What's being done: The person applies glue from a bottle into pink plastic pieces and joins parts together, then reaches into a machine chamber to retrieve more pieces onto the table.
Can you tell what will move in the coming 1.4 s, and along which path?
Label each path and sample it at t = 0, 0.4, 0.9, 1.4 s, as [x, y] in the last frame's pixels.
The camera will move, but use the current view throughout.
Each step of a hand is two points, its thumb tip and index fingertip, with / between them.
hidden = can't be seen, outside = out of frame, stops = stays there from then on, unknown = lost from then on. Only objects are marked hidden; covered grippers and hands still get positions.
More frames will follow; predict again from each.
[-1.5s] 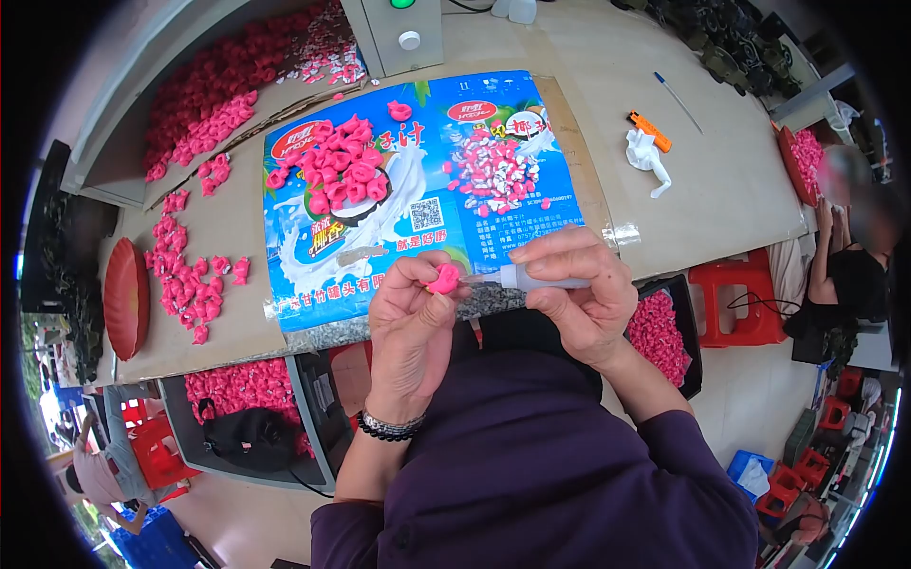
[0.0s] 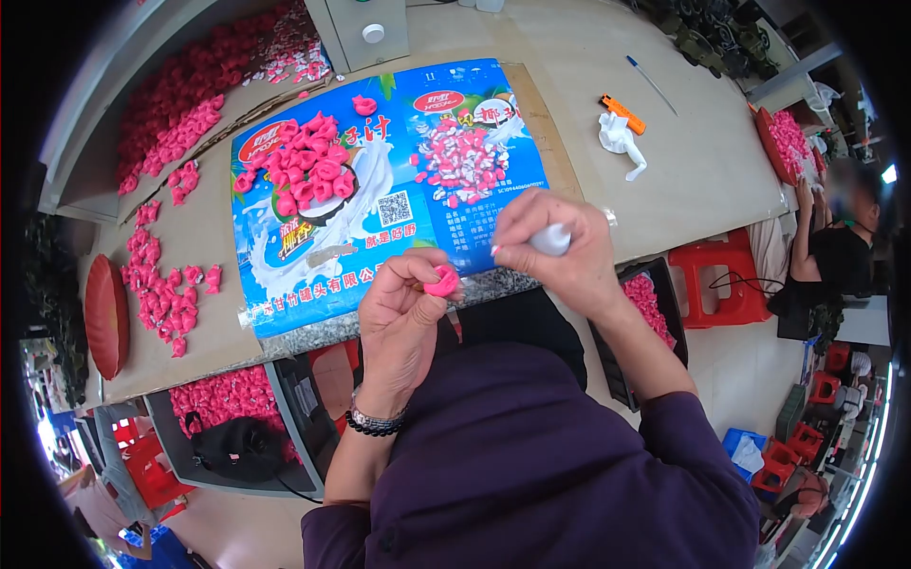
white glue bottle: [549, 239] [520, 282] [512, 252] [504, 255]
left hand: [441, 299]/[432, 275] [448, 302]/[438, 280] [442, 297]/[443, 274] [450, 295]/[450, 274]
right hand: [497, 253]/[507, 245] [463, 295]/[478, 283] [467, 289]/[479, 269] [458, 284]/[484, 260]

